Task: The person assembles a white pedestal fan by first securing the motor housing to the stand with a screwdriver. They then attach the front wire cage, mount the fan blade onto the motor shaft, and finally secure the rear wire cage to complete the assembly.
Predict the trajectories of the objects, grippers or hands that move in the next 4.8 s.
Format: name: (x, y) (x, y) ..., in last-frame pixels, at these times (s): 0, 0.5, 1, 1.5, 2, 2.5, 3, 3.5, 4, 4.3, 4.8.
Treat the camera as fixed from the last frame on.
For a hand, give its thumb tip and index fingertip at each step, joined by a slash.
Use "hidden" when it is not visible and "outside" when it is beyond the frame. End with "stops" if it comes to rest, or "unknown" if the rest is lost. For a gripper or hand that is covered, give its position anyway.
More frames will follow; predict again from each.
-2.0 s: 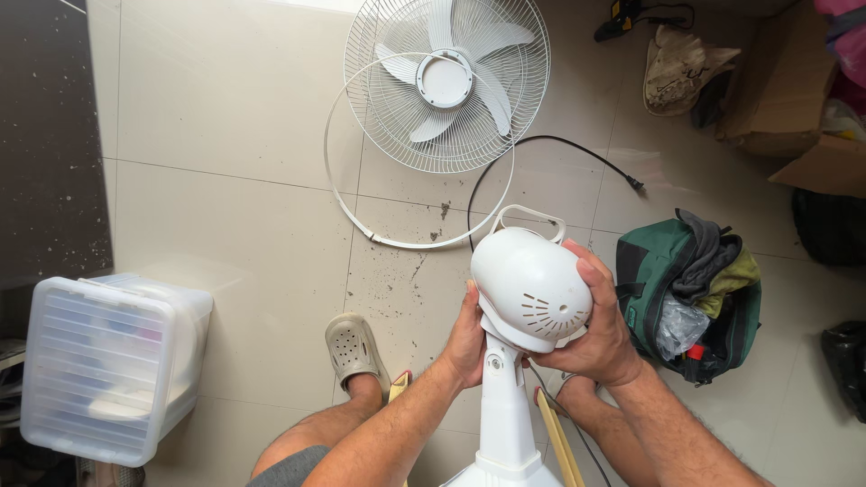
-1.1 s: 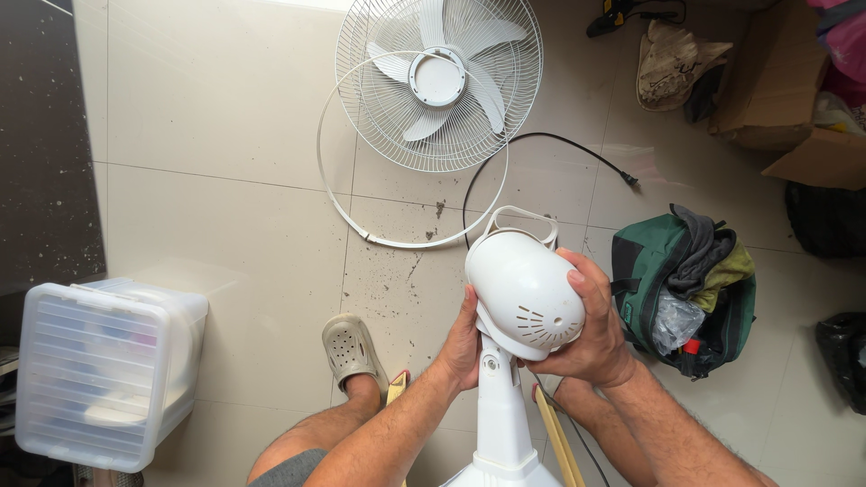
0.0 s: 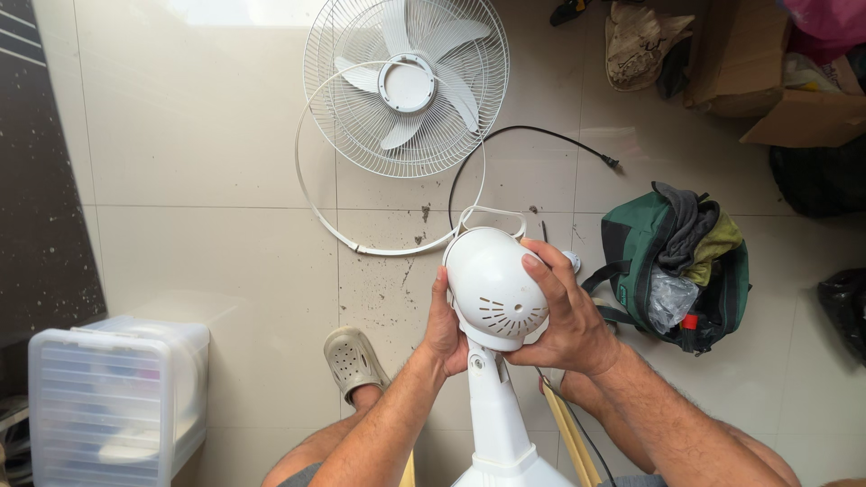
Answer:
left hand: (436, 268)/(500, 275) (434, 268)/(502, 271) (435, 270)/(494, 273) (431, 270)/(496, 272) (432, 274)/(498, 273) (429, 273)/(501, 273) (433, 274)/(498, 275) (433, 276)/(500, 276) (423, 272)/(494, 272) (423, 273)/(496, 274) (494, 354)/(439, 278)
right hand: (498, 358)/(525, 262) (495, 356)/(529, 262) (494, 357)/(526, 262) (494, 360)/(525, 265) (487, 364)/(516, 266) (484, 359)/(516, 261) (483, 358)/(517, 259) (482, 357)/(516, 259) (529, 355)/(541, 234) (547, 306)/(511, 249) (544, 312)/(512, 246)

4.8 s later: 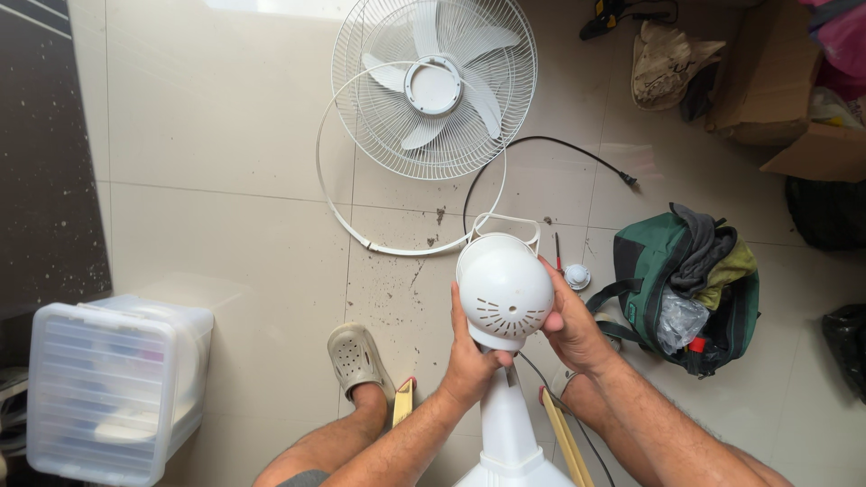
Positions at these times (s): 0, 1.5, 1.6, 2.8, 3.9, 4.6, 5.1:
white fan body with motor housing and stand: (502, 303) (505, 303) (506, 302) (505, 305) (493, 287) (483, 287) (482, 285)
left hand: (505, 364)/(451, 285) (494, 335)/(466, 283) (493, 334)/(467, 284) (489, 343)/(464, 289) (481, 312)/(451, 276) stops
right hand: (559, 326)/(526, 259) (557, 308)/(548, 250) (556, 304)/(547, 251) (557, 283)/(556, 286) (508, 247)/(513, 243) (510, 231)/(513, 229) (507, 290)/(507, 277)

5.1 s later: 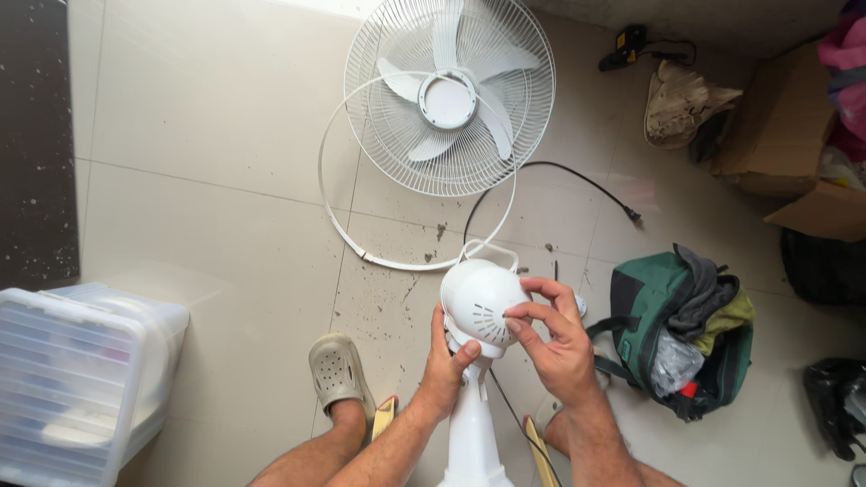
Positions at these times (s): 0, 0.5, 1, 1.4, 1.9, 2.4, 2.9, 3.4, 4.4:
red-handled screwdriver: (556, 271) (556, 271) (555, 298) (561, 304) (584, 243) (585, 356) (571, 358) (558, 370) (560, 374)
right hand: (507, 329)/(507, 316) (507, 332)/(511, 315) (538, 316)/(560, 304) (553, 321)/(570, 317) (595, 252)/(604, 237) (629, 393)/(644, 350) (594, 388)/(602, 347) (569, 396)/(573, 373) (546, 410)/(554, 353)

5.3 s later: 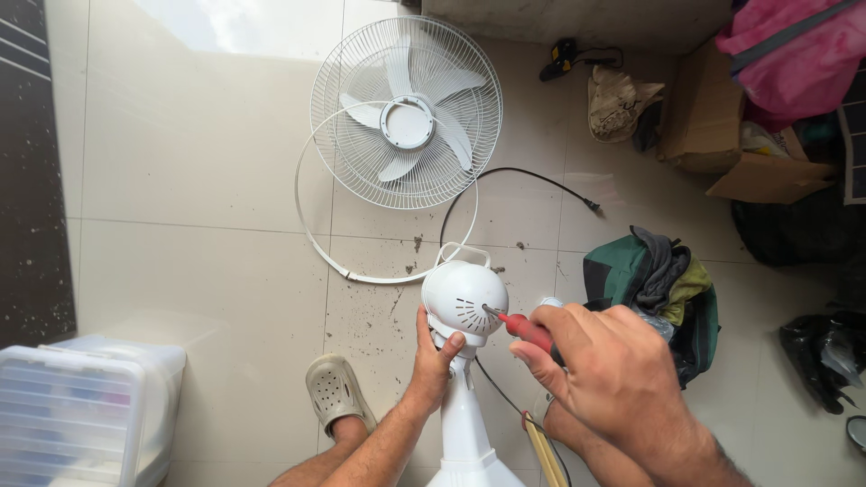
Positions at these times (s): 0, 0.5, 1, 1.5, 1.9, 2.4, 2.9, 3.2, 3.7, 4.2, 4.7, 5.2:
white fan body with motor housing and stand: (463, 310) (455, 304) (457, 306) (455, 304) (456, 305) (456, 303) (452, 300) (450, 299) (456, 302) (450, 305) (415, 296) (403, 287)
red-handled screwdriver: (521, 326) (508, 316) (512, 319) (508, 318) (516, 311) (518, 309) (513, 311) (522, 302) (554, 312) (578, 343) (541, 327) (532, 306)
left hand: (459, 336)/(427, 302) (450, 330)/(422, 295) (453, 334)/(424, 296) (453, 331)/(419, 300) (454, 331)/(418, 299) (457, 333)/(423, 296) (457, 328)/(418, 294) (455, 329)/(414, 295) (421, 298)/(443, 292) (408, 299)/(435, 293) (379, 290)/(393, 282) (358, 283)/(376, 275)
right hand: (521, 355)/(534, 321) (518, 343)/(516, 313) (520, 352)/(531, 297) (505, 348)/(518, 316) (519, 326)/(536, 299) (537, 328)/(530, 289) (519, 344)/(521, 317) (528, 331)/(542, 294) (576, 345)/(571, 308) (630, 360)/(590, 333) (553, 351)/(550, 322) (556, 333)/(556, 305)

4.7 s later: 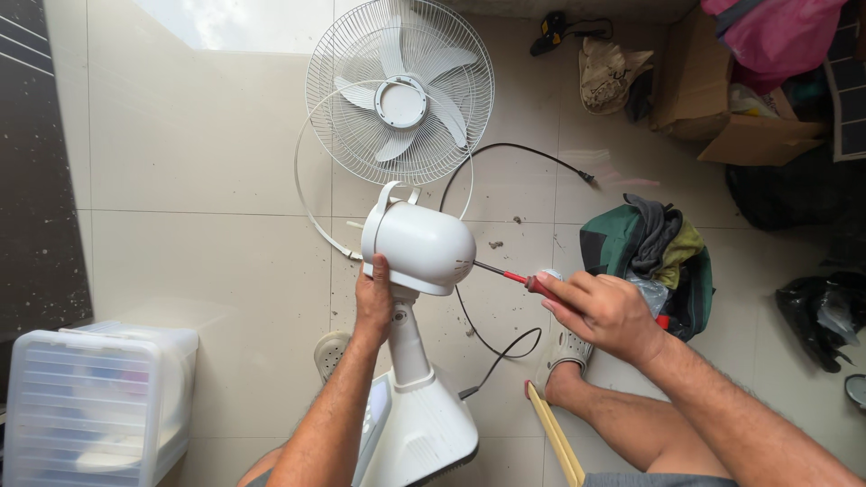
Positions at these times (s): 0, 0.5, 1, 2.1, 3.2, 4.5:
white fan body with motor housing and stand: (415, 265) (403, 257) (393, 250) (406, 255) (407, 258) (412, 259)
red-handled screwdriver: (534, 283) (525, 262) (519, 261) (527, 272) (527, 274) (531, 278)
left hand: (379, 258)/(394, 255) (359, 252)/(378, 249) (353, 250)/(366, 241) (368, 253)/(372, 242) (371, 255)/(372, 242) (377, 256)/(377, 244)
right hand: (548, 305)/(543, 277) (549, 287)/(548, 261) (541, 287)/(540, 255) (529, 284)/(537, 272) (540, 280)/(534, 275) (538, 281)/(542, 287)

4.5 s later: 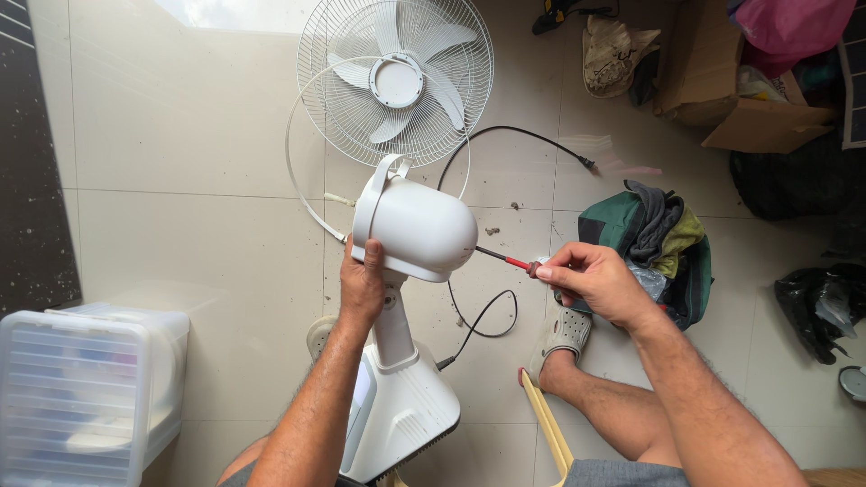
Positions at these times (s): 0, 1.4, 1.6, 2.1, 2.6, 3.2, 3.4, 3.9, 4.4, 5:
white fan body with motor housing and stand: (411, 249) (453, 201) (438, 197) (409, 204) (474, 212) (491, 230) (495, 226) (499, 221) (499, 221) (496, 208)
red-handled screwdriver: (534, 269) (540, 194) (543, 203) (543, 203) (543, 203) (543, 203) (543, 203) (543, 203) (543, 203) hidden
black power cord: (498, 126) (498, 126) (495, 120) (492, 125) (504, 83) (513, 83) stops
left hand: (375, 246)/(376, 233) (461, 272)/(384, 215) (448, 265)/(370, 215) (412, 270)/(344, 223) (490, 286)/(420, 228) (503, 290)/(440, 233) (463, 274)/(440, 223) (463, 304)/(451, 271) (449, 274)/(428, 246) (473, 264)/(470, 265)
right hand: (542, 272)/(546, 277) (514, 218)/(525, 213) (486, 267)/(497, 283) (503, 234)/(504, 248) (550, 116)/(546, 127) (534, 194)/(541, 173) (547, 195)/(528, 191) (496, 297)/(496, 300) (550, 247)/(524, 229) (537, 220)/(515, 211)

